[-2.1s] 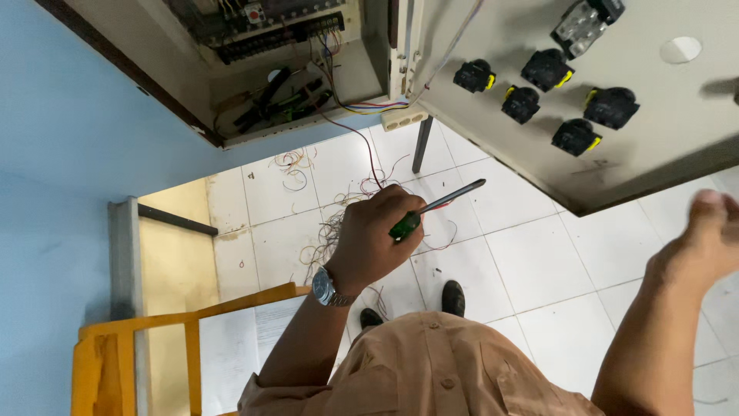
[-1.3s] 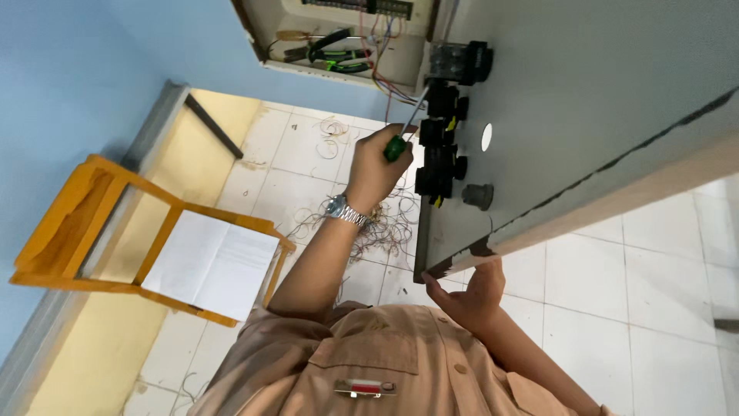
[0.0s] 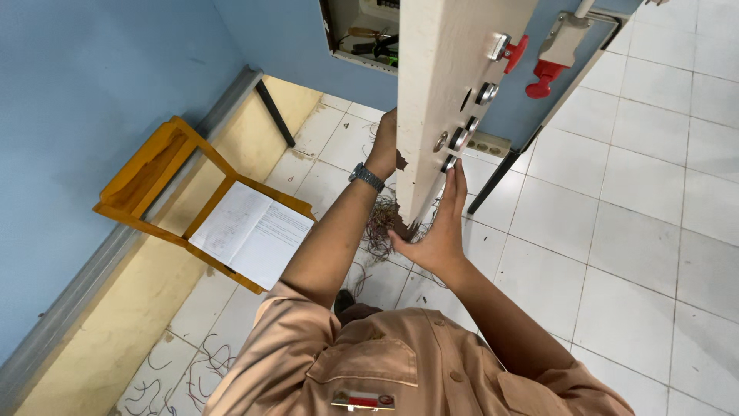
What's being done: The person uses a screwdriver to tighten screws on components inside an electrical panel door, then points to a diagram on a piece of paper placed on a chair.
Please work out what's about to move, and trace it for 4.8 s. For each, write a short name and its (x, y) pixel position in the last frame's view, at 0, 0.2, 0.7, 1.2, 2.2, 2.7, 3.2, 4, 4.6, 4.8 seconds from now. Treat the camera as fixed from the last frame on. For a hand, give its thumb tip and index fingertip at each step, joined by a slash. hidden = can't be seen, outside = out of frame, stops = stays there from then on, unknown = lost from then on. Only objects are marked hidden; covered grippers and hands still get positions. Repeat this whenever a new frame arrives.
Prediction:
green and black screwdriver: (435, 117) (432, 117) (479, 140) (486, 175) (475, 210) (461, 196) (467, 192) (476, 187) (477, 180) (477, 188)
beige metal panel door with switches: (456, 81) (504, 91) (633, 134) (583, 71) stops
long red wire: (435, 65) (434, 62) (471, 79) (468, 95) (455, 73) (461, 41) (452, 39) (459, 53) stops
left hand: (437, 125)/(435, 112) (446, 126)/(448, 115) (480, 160)/(490, 148) (485, 181)/(490, 172) (487, 146)/(492, 138) (510, 147)/(517, 163) (537, 140)/(513, 152) (539, 148)/(529, 169) (542, 152)/(534, 177) (541, 155)/(535, 179)
right hand: (390, 232)/(454, 165) (413, 233)/(464, 173) (539, 247)/(544, 249) (533, 241)/(580, 253) (446, 217)/(471, 222) (426, 192)/(453, 209) (434, 188)/(460, 203) (439, 187)/(467, 195) (438, 187)/(468, 183) (435, 182)/(458, 194)

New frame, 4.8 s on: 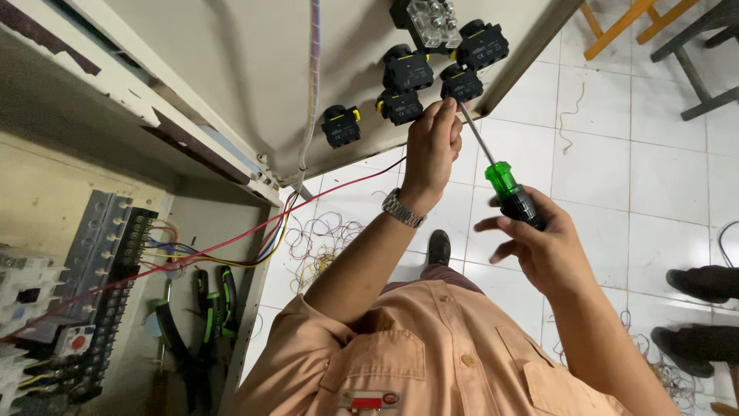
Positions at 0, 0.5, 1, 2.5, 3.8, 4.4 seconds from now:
green and black screwdriver: (497, 171) (495, 171) (502, 167) (474, 103) (438, 35) (430, 23)
beige metal panel door with switches: (346, 58) (346, 58) (346, 58) (289, 37) (298, 43) (296, 41)
long red wire: (260, 226) (256, 228) (248, 233) (138, 315) stops
left hand: (449, 104)/(467, 111) (447, 122)/(466, 112) (459, 127)/(469, 110) (451, 156)/(408, 129) (442, 39)/(441, 34) (435, 24)/(436, 18)
right hand: (502, 221)/(499, 193) (500, 221)/(516, 180) (526, 216)/(547, 183) (499, 159)/(509, 114) (476, 71)/(487, 46) (476, 47)/(475, 43)

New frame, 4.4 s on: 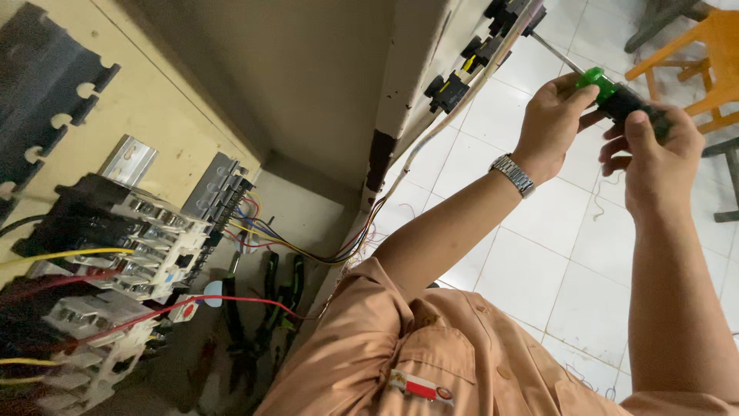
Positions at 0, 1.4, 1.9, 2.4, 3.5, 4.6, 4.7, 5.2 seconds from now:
green and black screwdriver: (590, 80) (562, 92) (549, 158) (575, 241) (575, 292) (610, 194) stops
beige metal panel door with switches: (453, 58) hidden hidden (471, 83) (487, 94) (446, 79) (447, 82) (455, 96)
left hand: (599, 84)/(597, 76) (569, 100)/(577, 75) (553, 166)/(569, 145) (597, 237)/(598, 226) (512, 175)/(508, 170) (491, 137)/(483, 126) (492, 138)/(486, 128) (489, 155)/(483, 126)

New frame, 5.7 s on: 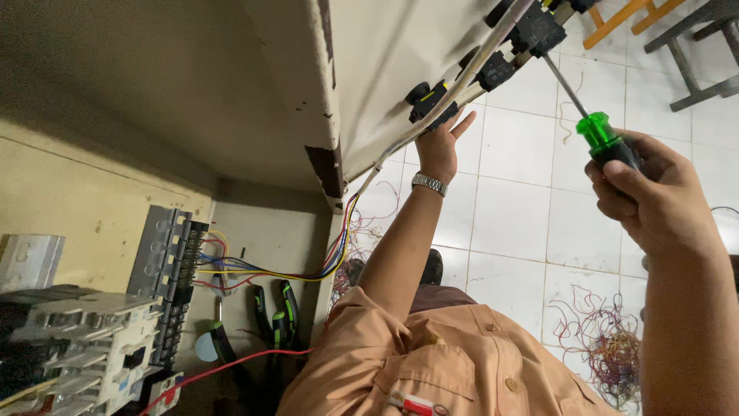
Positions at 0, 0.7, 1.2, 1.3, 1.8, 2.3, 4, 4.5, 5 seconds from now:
green and black screwdriver: (591, 125) (603, 123) (594, 115) (597, 112) (595, 120) (603, 118) hidden hidden (565, 44)
beige metal panel door with switches: (404, 58) (417, 56) (425, 55) (426, 56) (439, 54) (445, 54) (389, 57) (389, 57) (414, 42)
long red wire: (245, 357) (245, 357) (245, 357) (245, 357) (245, 357) (245, 357) (245, 357) (328, 414) outside
left hand: (448, 111)/(436, 85) (453, 107)/(437, 87) (450, 106)/(433, 82) (446, 103)/(432, 80) (446, 102)/(435, 81) (447, 104)/(440, 82) (355, 286)/(347, 284) (353, 316)/(347, 329) (397, 271)/(392, 268)
right hand: (610, 168)/(603, 134) (647, 168)/(620, 140) (621, 157)/(612, 133) (642, 150)/(619, 129) (599, 176)/(617, 132) (619, 179)/(633, 136) unknown

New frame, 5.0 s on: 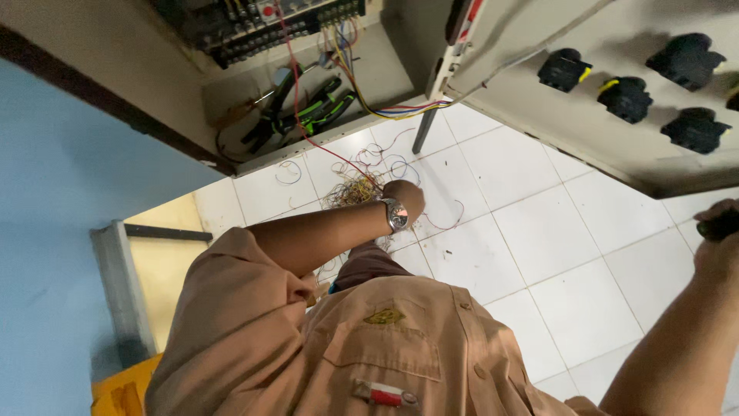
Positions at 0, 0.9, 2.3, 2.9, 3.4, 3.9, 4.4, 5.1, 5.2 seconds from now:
green and black screwdriver: (725, 223) outside outside outside outside (737, 322) (731, 322) (725, 318) (723, 318)
beige metal panel door with switches: (612, 75) (651, 106) (637, 106) (634, 114) (628, 113) (636, 116) stops
long red wire: (303, 129) (423, 58) (435, 32) (432, 21) (437, 15) (447, 6) (450, 13) (461, 25) (468, 25)
left hand: (404, 210)/(404, 208) (615, 182)/(619, 185) (600, 205)/(593, 203) (596, 205)/(600, 202) (595, 199)/(600, 204) (601, 182)/(605, 197) (612, 187)/(614, 198) (617, 195)/(607, 206) (617, 198)/(609, 209)
right hand: outside/(730, 203) (706, 256)/(732, 244) (681, 277)/(712, 276) (669, 286)/(703, 294) (666, 287)/(698, 292) (665, 291)/(701, 295) (663, 288)/(701, 289) stops

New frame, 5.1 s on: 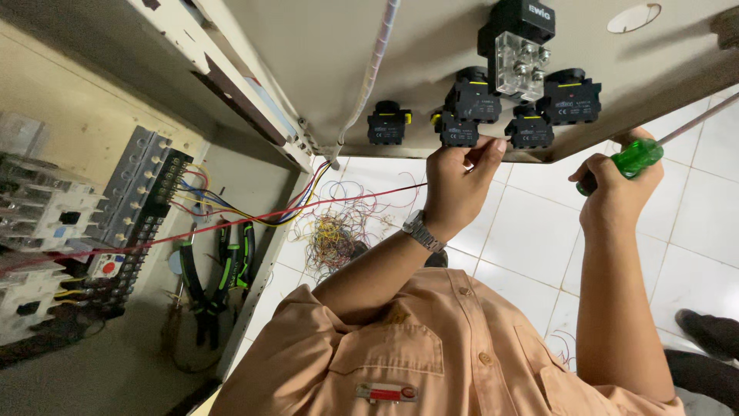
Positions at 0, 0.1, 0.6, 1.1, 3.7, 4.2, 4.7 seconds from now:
green and black screwdriver: (649, 150) (648, 152) (646, 153) (625, 180) (524, 228) (521, 238) (523, 237)
beige metal panel door with switches: (462, 64) (459, 65) (458, 70) (461, 72) (424, 53) stops
left hand: (500, 144)/(501, 152) (502, 146)/(504, 152) (505, 140)/(519, 138) (505, 141)/(510, 144) (505, 134)/(513, 144) (505, 142)/(509, 152) (506, 140)/(509, 150)
right hand: (592, 165)/(613, 138) (591, 167)/(610, 137) (595, 166)/(608, 134) (585, 188)/(607, 184) (524, 287)/(532, 272) (534, 289)/(512, 279) (547, 284)/(503, 280)

